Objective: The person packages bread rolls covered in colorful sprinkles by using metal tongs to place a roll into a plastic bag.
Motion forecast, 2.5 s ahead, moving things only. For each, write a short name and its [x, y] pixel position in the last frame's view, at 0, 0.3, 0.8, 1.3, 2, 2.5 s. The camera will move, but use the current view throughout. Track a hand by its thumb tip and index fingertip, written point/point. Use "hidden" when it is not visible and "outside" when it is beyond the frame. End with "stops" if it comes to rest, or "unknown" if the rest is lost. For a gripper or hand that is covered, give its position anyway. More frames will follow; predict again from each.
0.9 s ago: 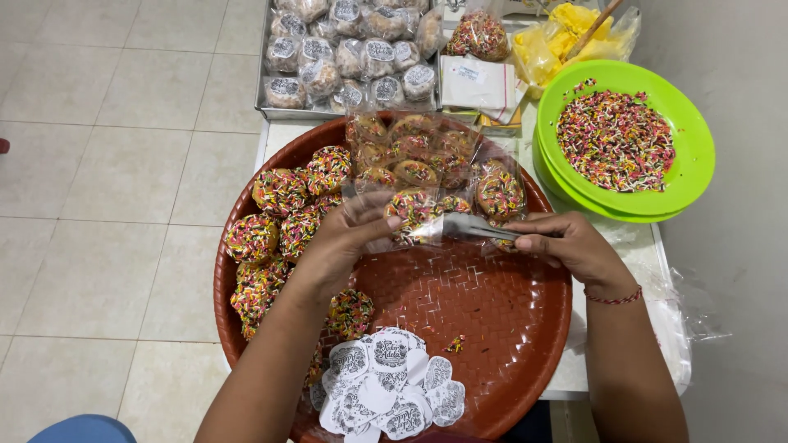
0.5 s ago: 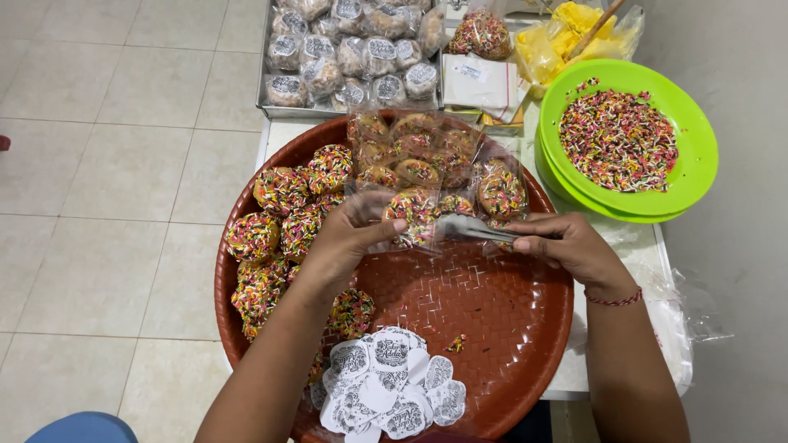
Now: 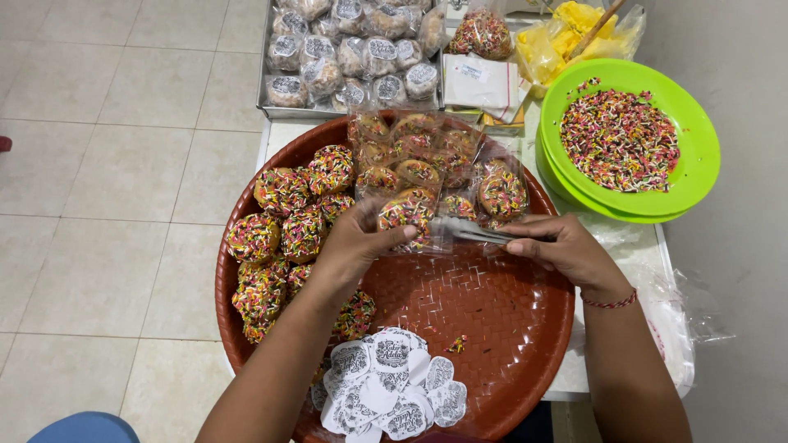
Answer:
metal tongs: [473, 231] [468, 232] [471, 223] [470, 228] [468, 233] [477, 273]
sprinkle-covered bread roll: [404, 218] [400, 220] [395, 218] [396, 217] [393, 221] [365, 205]
clear plastic bag: [408, 225] [410, 227] [408, 225] [407, 223] [403, 227] [370, 204]
left hand: [407, 233]/[394, 213] [420, 234]/[406, 207] [412, 230]/[399, 208] [389, 220]/[385, 206] [406, 227]/[391, 201] [360, 203]/[351, 188]
right hand: [506, 248]/[497, 223] [503, 249]/[496, 225] [505, 241]/[496, 219] [502, 244]/[496, 221] [502, 248]/[494, 223] [504, 286]/[483, 259]

